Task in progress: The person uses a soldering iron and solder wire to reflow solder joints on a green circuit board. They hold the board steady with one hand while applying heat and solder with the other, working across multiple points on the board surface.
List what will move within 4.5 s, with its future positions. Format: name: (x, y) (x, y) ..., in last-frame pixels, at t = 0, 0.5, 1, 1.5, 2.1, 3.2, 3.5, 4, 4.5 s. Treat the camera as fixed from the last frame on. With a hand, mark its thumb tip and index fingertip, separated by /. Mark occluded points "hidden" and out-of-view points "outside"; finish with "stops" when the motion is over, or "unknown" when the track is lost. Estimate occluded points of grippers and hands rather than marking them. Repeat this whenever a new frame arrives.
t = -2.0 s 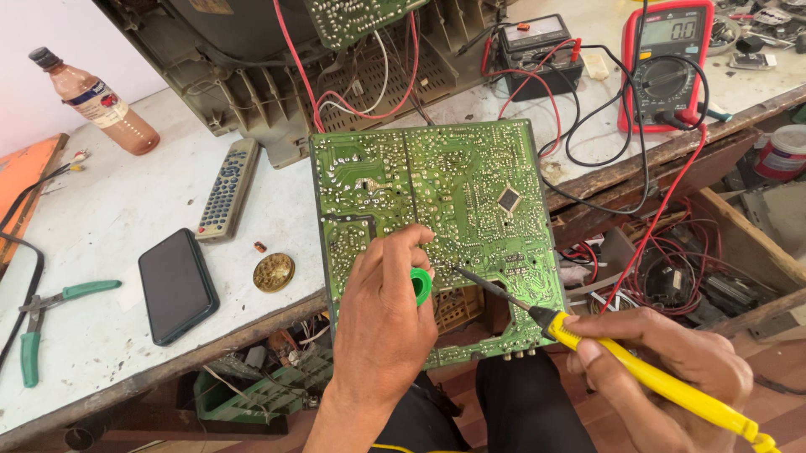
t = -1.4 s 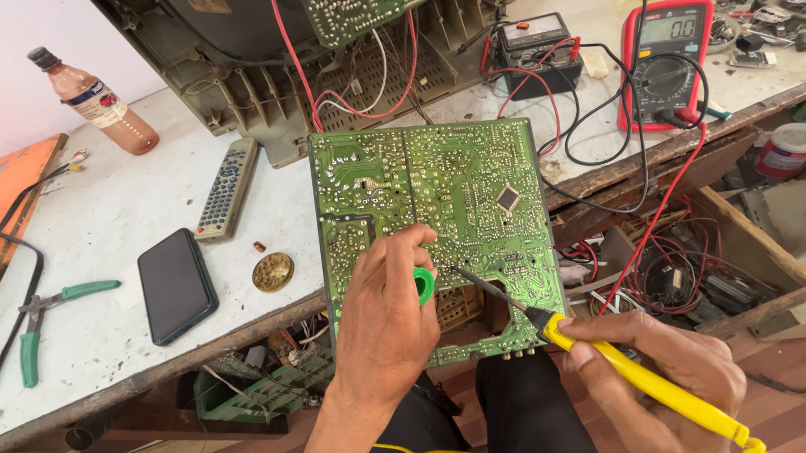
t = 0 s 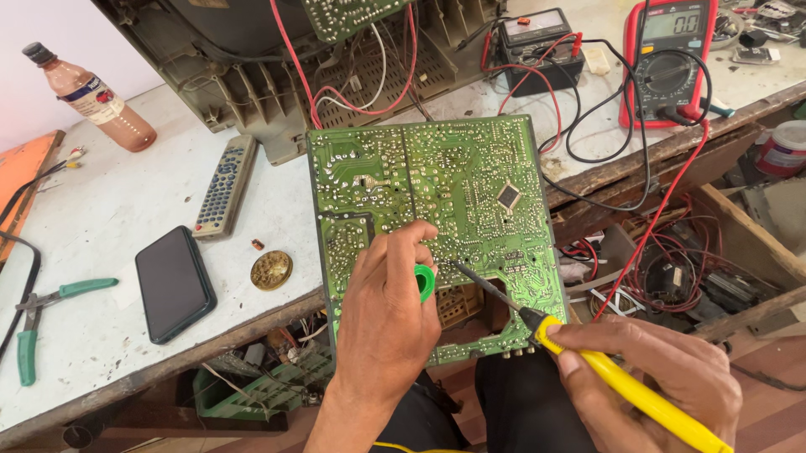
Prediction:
yellow soldering iron: (592, 359) (633, 355) (620, 358) (616, 356) (616, 356) (618, 349) stops
green spool of solder wire: (423, 282) (424, 283) (429, 285) (436, 285) (438, 284) (442, 275) stops
left hand: (423, 272)/(428, 234) (425, 274)/(427, 234) (426, 278)/(433, 235) (431, 280)/(440, 236) (434, 281)/(446, 233) (438, 272)/(447, 225) stops
right hand: (572, 354)/(568, 331) (614, 339)/(606, 321) (601, 348)/(592, 329) (598, 344)/(587, 326) (600, 346)/(587, 326) (605, 339)/(588, 320) stops

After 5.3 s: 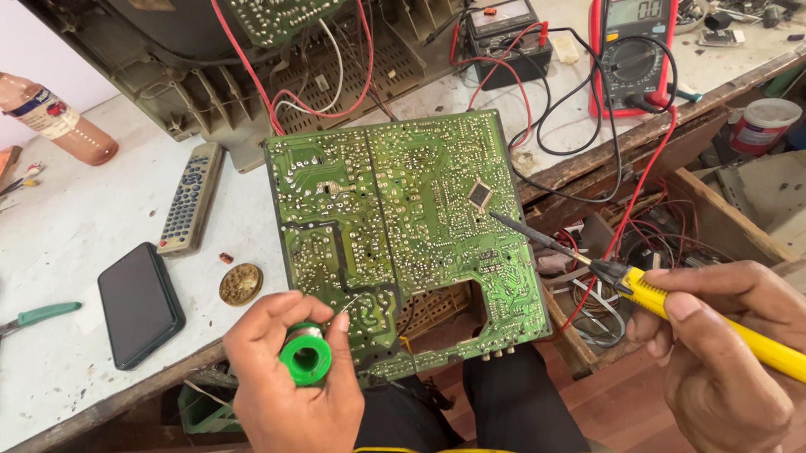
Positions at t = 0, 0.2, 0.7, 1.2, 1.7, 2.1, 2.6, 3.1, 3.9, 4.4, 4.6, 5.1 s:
yellow soldering iron: (667, 305) (659, 308) (630, 334) (613, 338) (587, 340) (557, 319) (552, 334) (578, 331) (616, 310) (605, 345) (591, 340) (569, 342)
green spool of solder wire: (305, 355) (300, 366) (309, 368) (308, 366) (291, 377) (420, 411) (463, 409) (451, 416) (377, 404) (375, 335) (394, 322) (394, 317)
left hand: (340, 317)/(284, 297) (335, 326)/(278, 309) (343, 330)/(290, 311) (344, 327)/(293, 310) (329, 333)/(283, 318) (453, 366)/(418, 355) (506, 371)/(465, 355) (504, 395)/(477, 383) (425, 377)/(423, 368) (398, 301)/(373, 264) (407, 294)/(379, 252) (405, 298)/(377, 246)
right hand: (693, 300)/(663, 291) (684, 302)/(657, 298) (641, 320)/(615, 309) (615, 327)/(596, 312) (594, 328)/(576, 307) (542, 335)/(535, 312) (524, 352)/(540, 334) (549, 339)/(569, 334) (593, 324)/(608, 304) (606, 339)/(593, 315) (591, 332)/(579, 306) (552, 332)/(542, 304)

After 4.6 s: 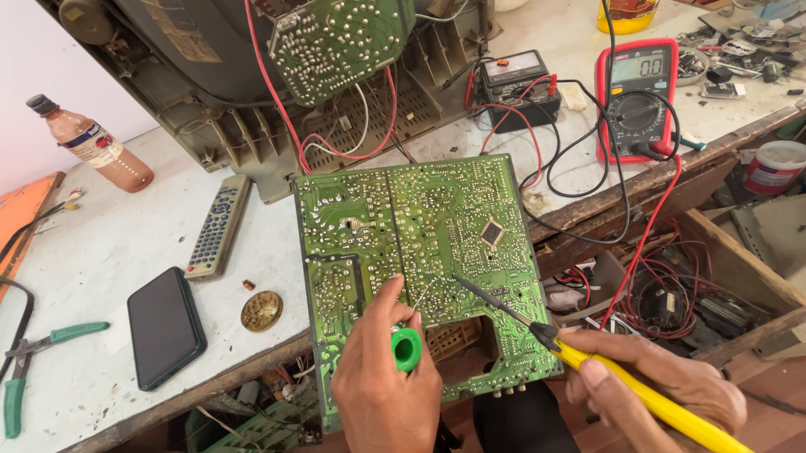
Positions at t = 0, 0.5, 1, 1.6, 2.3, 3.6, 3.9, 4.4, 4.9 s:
yellow soldering iron: (594, 371) (573, 372) (571, 373) (575, 371) (571, 375) (565, 379) (569, 377) (562, 380) (550, 384)
green spool of solder wire: (404, 347) (405, 343) (401, 344) (398, 348) (395, 349) (396, 349) (390, 351) (393, 351) (342, 380)
left hand: (417, 321)/(392, 279) (415, 325)/(390, 274) (412, 324)/(388, 278) (410, 325)/(383, 276) (409, 329)/(382, 279) (405, 329)/(380, 279) (404, 330)/(374, 280) (405, 330)/(379, 281) (366, 332)/(320, 300)
right hand: (595, 363)/(583, 337) (556, 362)/(546, 334) (555, 363)/(547, 335) (562, 362)/(554, 335) (558, 365)/(550, 338) (551, 370)/(544, 339) (558, 369)/(550, 339) (549, 370)/(543, 340) (541, 373)/(535, 342)

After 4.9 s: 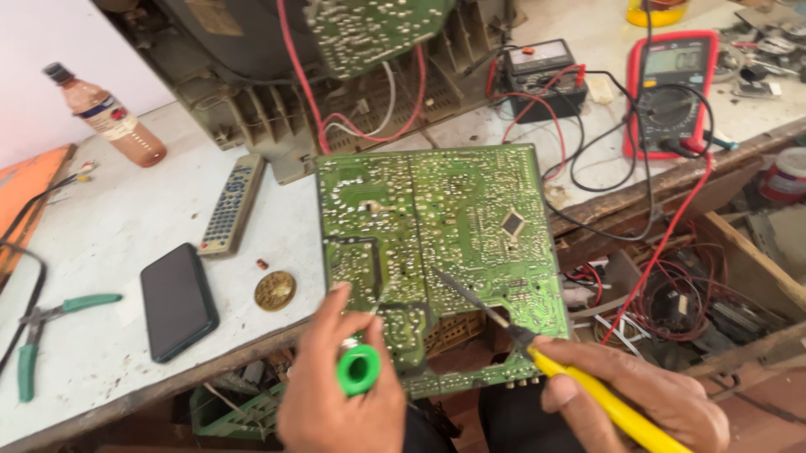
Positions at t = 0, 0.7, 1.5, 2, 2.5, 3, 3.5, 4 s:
yellow soldering iron: (569, 379) (295, 272) (535, 374) (629, 360) (601, 353) stops
green spool of solder wire: (356, 366) (200, 441) (239, 448) (337, 420) stops
left hand: (380, 319)/(336, 284) (233, 385)/(150, 370) (265, 385)/(200, 364) (361, 375)/(317, 341) (359, 372)/(307, 344) (356, 370)/(303, 341) (358, 371)/(306, 339) (363, 373)/(310, 336)
right hand: (560, 368)/(555, 336) (267, 289)/(279, 274) (522, 362)/(510, 325) (622, 340)/(596, 317) (594, 328)/(568, 316) stops

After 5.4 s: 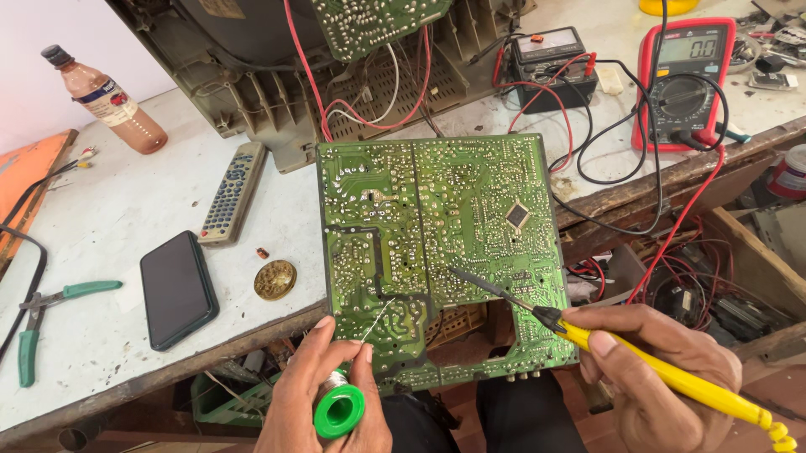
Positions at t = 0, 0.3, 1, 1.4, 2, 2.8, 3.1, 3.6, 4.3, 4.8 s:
yellow soldering iron: (615, 352) (610, 353) (604, 350) (593, 345) (590, 344) (585, 343) (585, 344) (584, 345) (585, 343) (590, 334)
left hand: (366, 361)/(310, 322) (366, 360)/(312, 321) (368, 361)/(317, 321) (371, 358)/(318, 318) (373, 357)/(324, 318) (370, 360)/(323, 320) (369, 360)/(320, 318) (368, 363)/(317, 322) (374, 360)/(325, 321) (380, 360)/(332, 318)
right hand: (613, 326)/(584, 311) (609, 327)/(582, 314) (602, 330)/(578, 315) (590, 327)/(565, 310) (592, 327)/(567, 306) (584, 329)/(563, 308) (579, 331)/(559, 308) (569, 336)/(556, 311) (572, 337)/(558, 305) (584, 321)/(561, 300)

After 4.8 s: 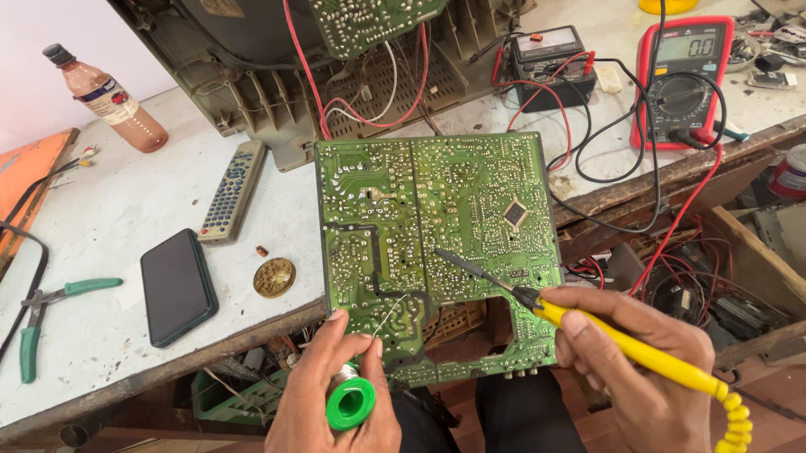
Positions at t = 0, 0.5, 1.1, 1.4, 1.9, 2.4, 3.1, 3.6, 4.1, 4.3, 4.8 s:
yellow soldering iron: (586, 330) (585, 291) (584, 291) (584, 291) (585, 292) (584, 292) (633, 282) (651, 286) (677, 296) (677, 296) (689, 299)
green spool of solder wire: (350, 399) (393, 313) (399, 306) (399, 307) (397, 307) (399, 305) (378, 325) (385, 332) (400, 343) (401, 343) (407, 349)
left hand: (377, 355)/(329, 314) (404, 298)/(381, 234) (407, 298)/(387, 232) (407, 298)/(386, 233) (407, 295)/(384, 232) (405, 295)/(385, 232) (395, 297)/(371, 244) (404, 301)/(376, 250) (421, 311)/(388, 262) (423, 310)/(393, 262) (428, 315)/(403, 269)
right hand: (579, 318)/(556, 297) (609, 277)/(564, 273) (608, 276)/(565, 272) (606, 275)/(563, 270) (607, 278)/(564, 274) (606, 278)/(563, 272) (673, 269)/(625, 259) (698, 275)/(644, 260) (732, 283)/(681, 273) (733, 282)/(680, 274) (744, 284)/(692, 284)

